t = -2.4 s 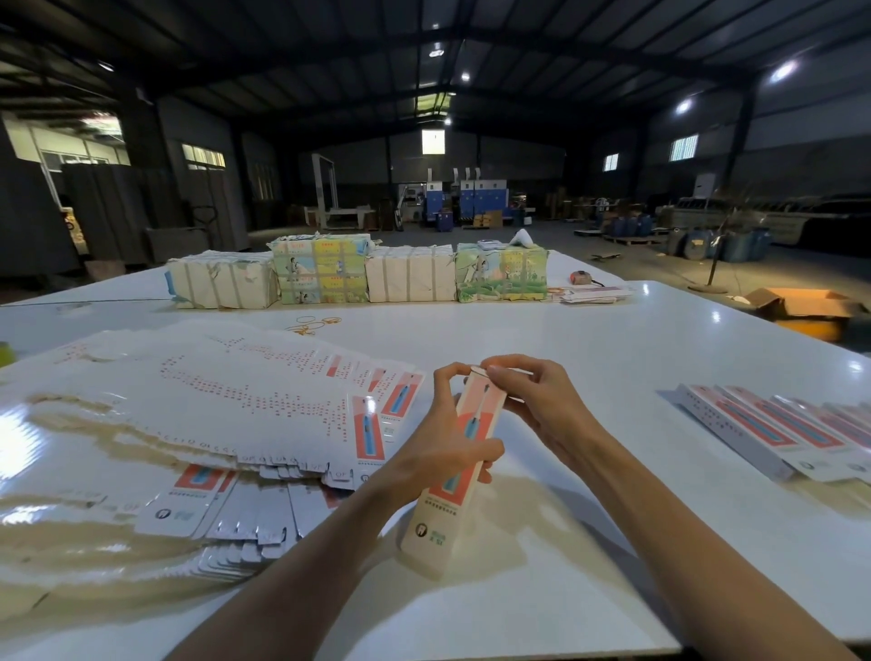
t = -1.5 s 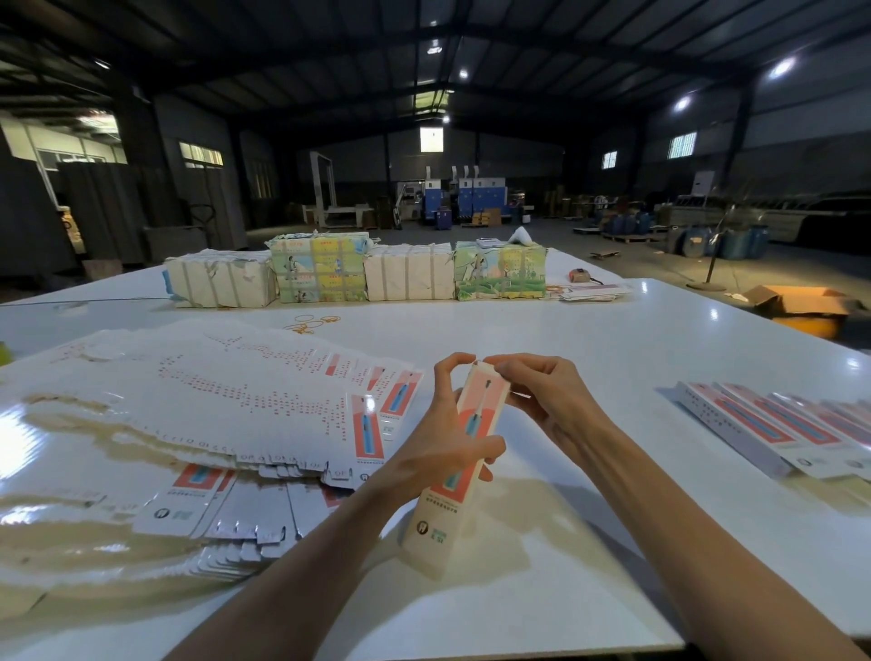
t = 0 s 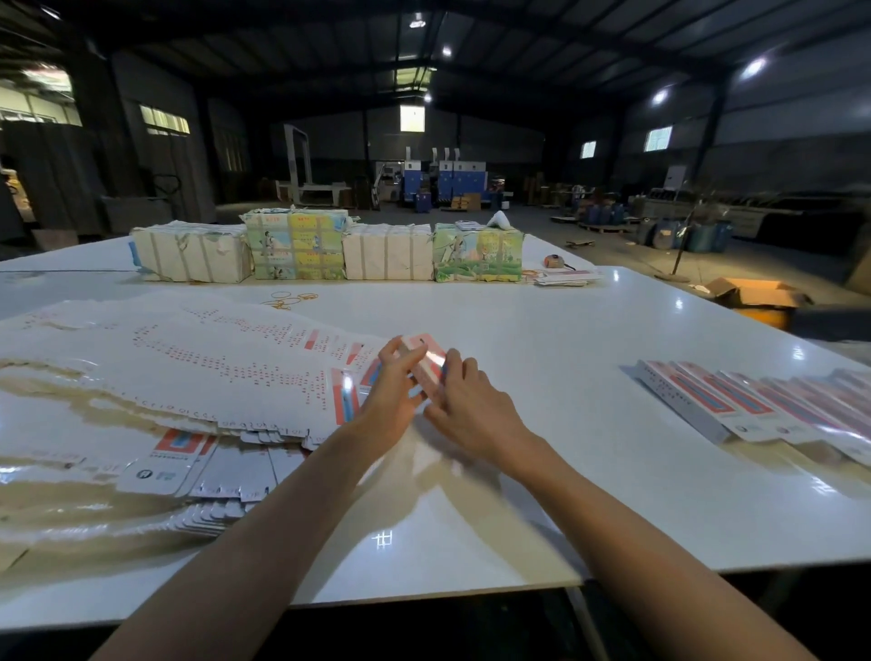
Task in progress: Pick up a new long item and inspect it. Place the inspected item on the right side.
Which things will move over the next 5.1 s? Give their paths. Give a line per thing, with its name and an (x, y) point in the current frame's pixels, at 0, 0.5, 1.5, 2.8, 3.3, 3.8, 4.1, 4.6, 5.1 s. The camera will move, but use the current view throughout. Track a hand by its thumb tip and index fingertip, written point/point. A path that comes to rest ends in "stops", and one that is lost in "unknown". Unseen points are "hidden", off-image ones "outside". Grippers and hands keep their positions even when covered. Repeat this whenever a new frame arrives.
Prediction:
long white and red carton: (435, 375) (667, 390) (674, 390) stops
long white and red carton: (342, 402) (349, 411) (414, 396) (430, 412) (437, 409) (437, 403) (431, 397) (449, 414) (436, 405)
left hand: (422, 345)/(414, 338) (371, 396)/(335, 387) (438, 374)/(400, 345) (453, 354)/(451, 381) (445, 355)/(467, 382) (452, 354)/(467, 386) (447, 350)/(460, 376) (480, 378)/(425, 319) (466, 375)/(427, 319)
right hand: (433, 400)/(447, 366) (626, 383)/(646, 365) (428, 356)/(427, 339) (456, 353)/(458, 369) (471, 340)/(465, 366) (465, 335)/(463, 367) (460, 331)/(452, 336) (457, 336)/(479, 335) (459, 336)/(460, 318)

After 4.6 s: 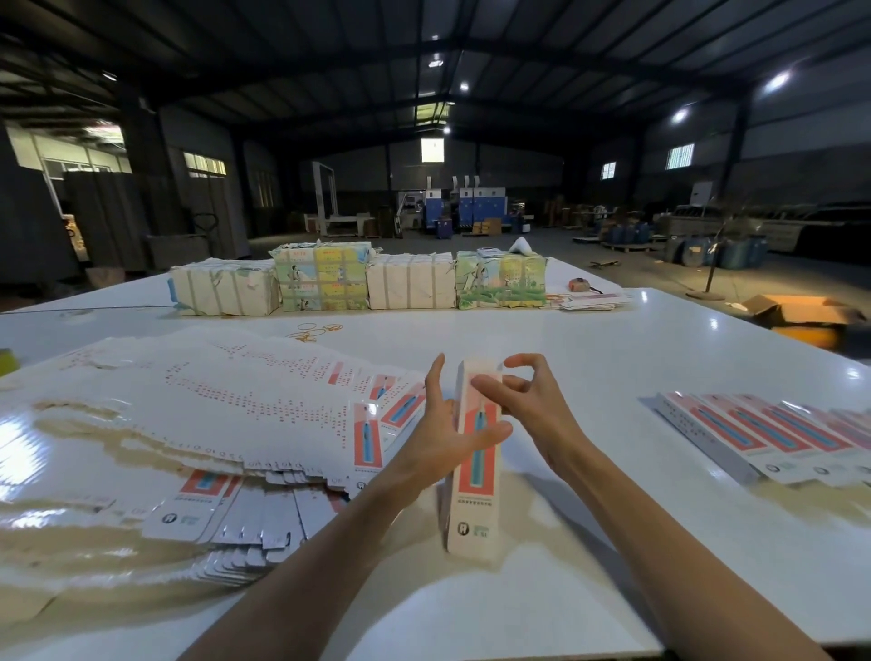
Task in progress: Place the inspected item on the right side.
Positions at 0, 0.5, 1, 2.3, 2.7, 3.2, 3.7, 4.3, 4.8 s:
long white and red carton: (475, 457) (460, 447) (452, 453) (455, 462) (455, 461) (453, 461) (451, 464) (443, 462) (454, 459)
left hand: (506, 416)/(448, 353) (492, 412)/(450, 354) (493, 435)/(457, 372) (497, 453)/(466, 366) (499, 438)/(475, 376) (487, 396)/(462, 361) (503, 434)/(469, 368) (495, 427)/(462, 371) (473, 388)/(460, 370)
right hand: (481, 371)/(504, 368) (483, 371)/(484, 352) (477, 383)/(468, 383) (496, 382)/(483, 374) (491, 370)/(476, 373) (485, 377)/(474, 370) (493, 382)/(481, 380) (483, 379)/(468, 380) (480, 381)/(472, 380)

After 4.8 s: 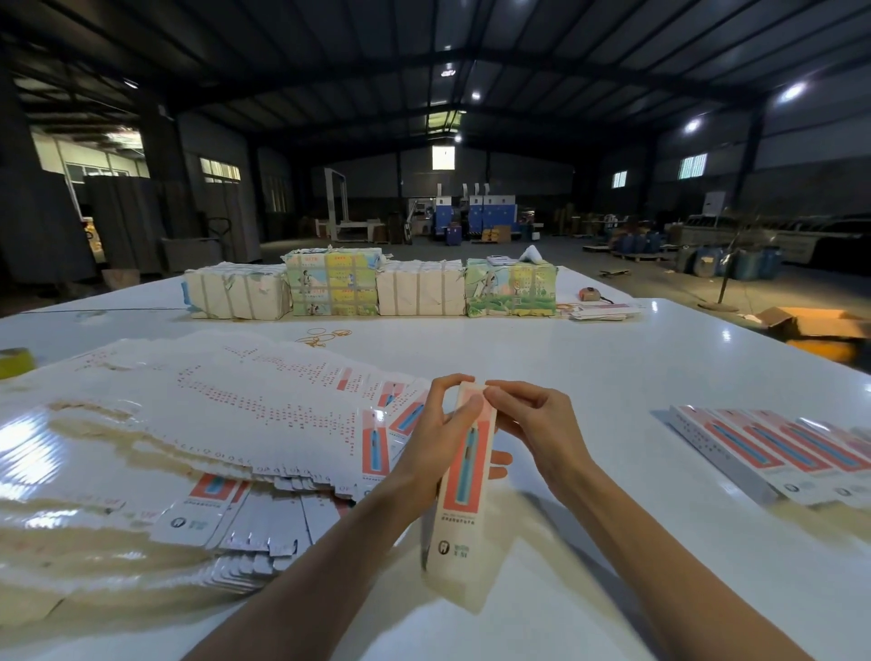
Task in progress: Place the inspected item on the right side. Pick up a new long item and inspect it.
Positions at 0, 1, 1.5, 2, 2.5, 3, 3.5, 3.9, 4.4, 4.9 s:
long white and red carton: (464, 470) (465, 428) (694, 451) (770, 467) (773, 456) stops
long white and red carton: (372, 448) (372, 448) (358, 462) (358, 459) (434, 438) (460, 450) (448, 465) (448, 475) (443, 473) (448, 461)
left hand: (483, 398)/(470, 380) (445, 383)/(451, 382) (394, 436)/(355, 417) (390, 446)/(336, 400) (451, 410)/(438, 402) (446, 385)/(466, 403) (464, 384)/(486, 425) (456, 388)/(481, 430) (460, 390)/(477, 435) (475, 394)/(490, 435)
right hand: (491, 391)/(482, 390) (455, 460)/(473, 396) (646, 443)/(666, 416) (749, 454)/(754, 433) (516, 374)/(515, 374) (469, 397)/(469, 369) (474, 396)/(485, 405) (475, 398)/(476, 424) (469, 392)/(467, 421) (479, 377)/(471, 408)

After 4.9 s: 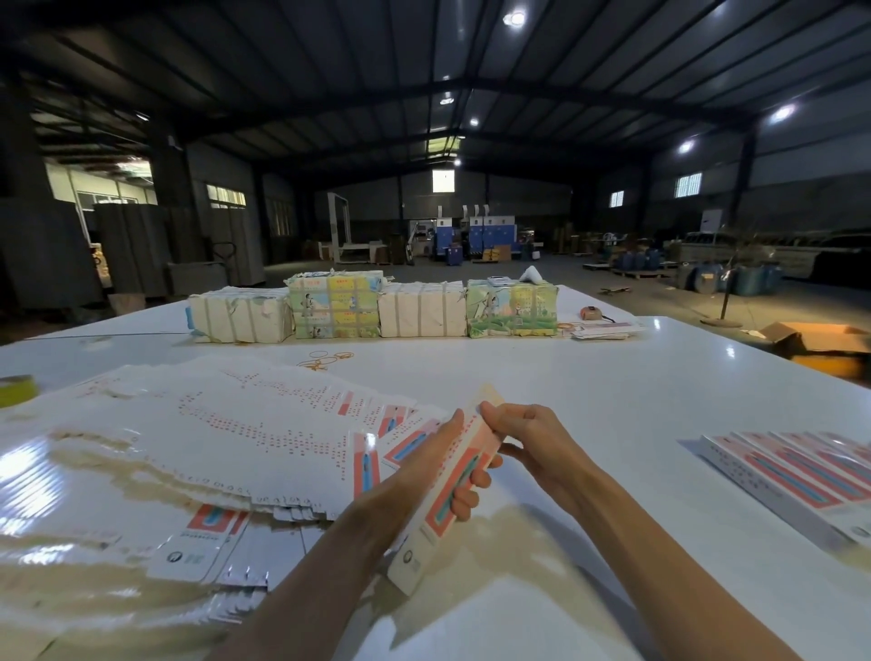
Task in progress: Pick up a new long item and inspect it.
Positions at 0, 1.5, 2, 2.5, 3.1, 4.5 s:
long white and red carton: (450, 491) (456, 494) (459, 502) stops
left hand: (477, 419)/(493, 462) (497, 453)/(459, 401) (504, 470)/(473, 410) (501, 473)/(466, 409) (502, 479)/(473, 403) (478, 421)/(464, 410)
right hand: (481, 402)/(473, 433) (472, 413)/(465, 408) (505, 399)/(493, 398) (496, 397)/(484, 397) (500, 409)/(483, 410) (481, 411)/(480, 417)

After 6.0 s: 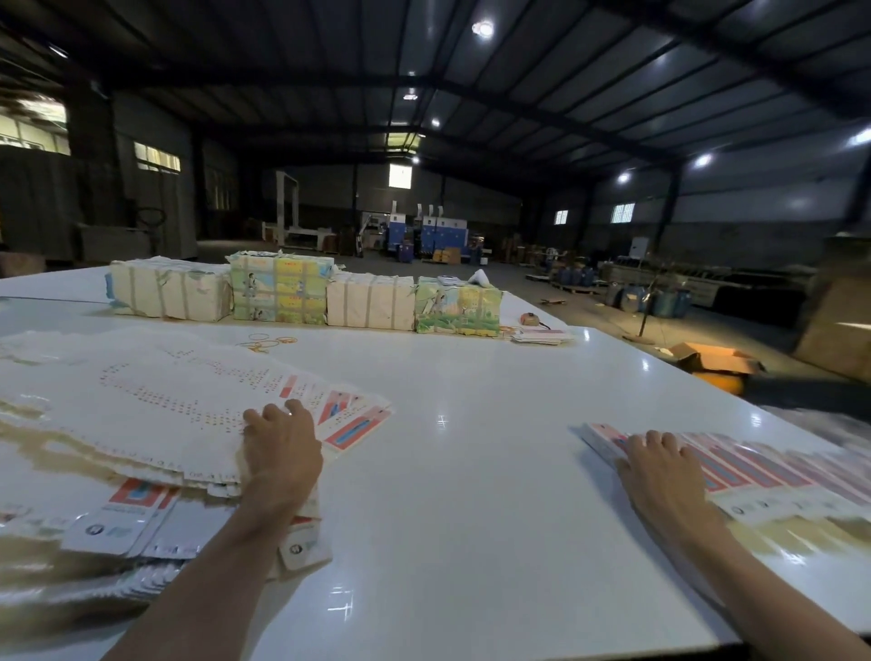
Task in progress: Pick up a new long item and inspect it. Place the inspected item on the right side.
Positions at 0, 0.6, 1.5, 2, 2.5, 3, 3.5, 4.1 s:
long white and red carton: (646, 463) (696, 473) (675, 459) stops
long white and red carton: (288, 463) (329, 453) (411, 463) (414, 469) (400, 484) (397, 480) (392, 469) (417, 456)
left hand: (316, 440)/(285, 401) (344, 425)/(313, 400) (432, 435)/(395, 394) (429, 428)/(423, 422) (416, 407)/(425, 438) (418, 400)/(436, 439) (418, 395)/(427, 432) (411, 392)/(421, 411)
right hand: (628, 451)/(635, 443) (613, 429)/(623, 424) (426, 404)/(437, 382) (424, 404)/(423, 400) (425, 408)/(425, 436) (420, 399)/(415, 433) (414, 403)/(417, 420) (429, 383)/(445, 376)

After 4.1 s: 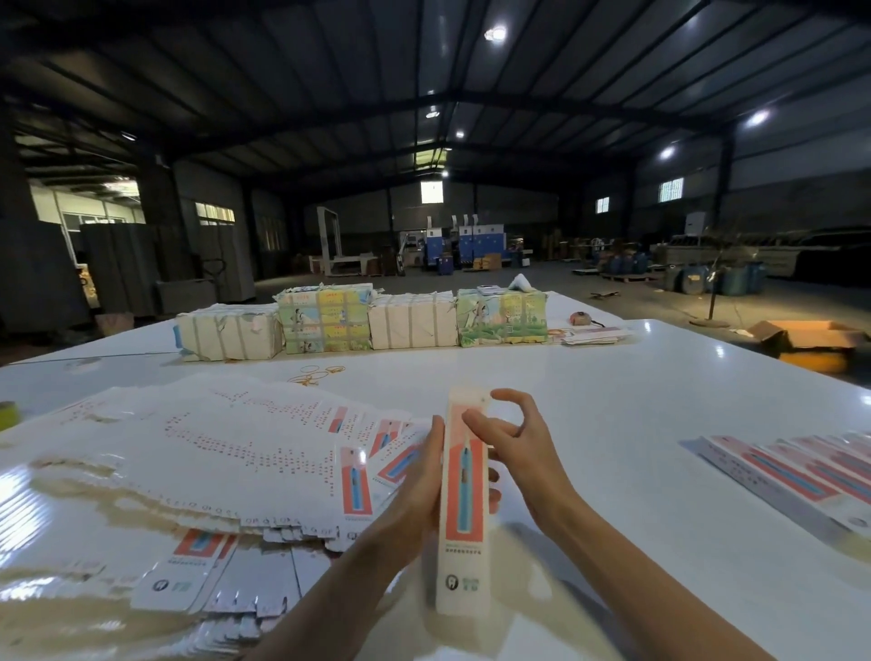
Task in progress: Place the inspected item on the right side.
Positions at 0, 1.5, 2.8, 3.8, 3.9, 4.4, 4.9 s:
long white and red carton: (464, 493) (446, 516) (448, 527) (472, 514) (474, 512) (479, 511) (495, 522)
left hand: (454, 419)/(468, 437) (492, 480)/(452, 421) (498, 496)/(475, 428) (459, 427)/(452, 414) (459, 428)/(450, 405) (456, 425)/(451, 420) (452, 438)/(450, 441)
right hand: (471, 409)/(489, 398) (491, 416)/(476, 413) (485, 428)/(482, 437) (476, 424)/(474, 431) (479, 421)/(478, 423) (483, 424)/(475, 431) (476, 434)/(468, 440)

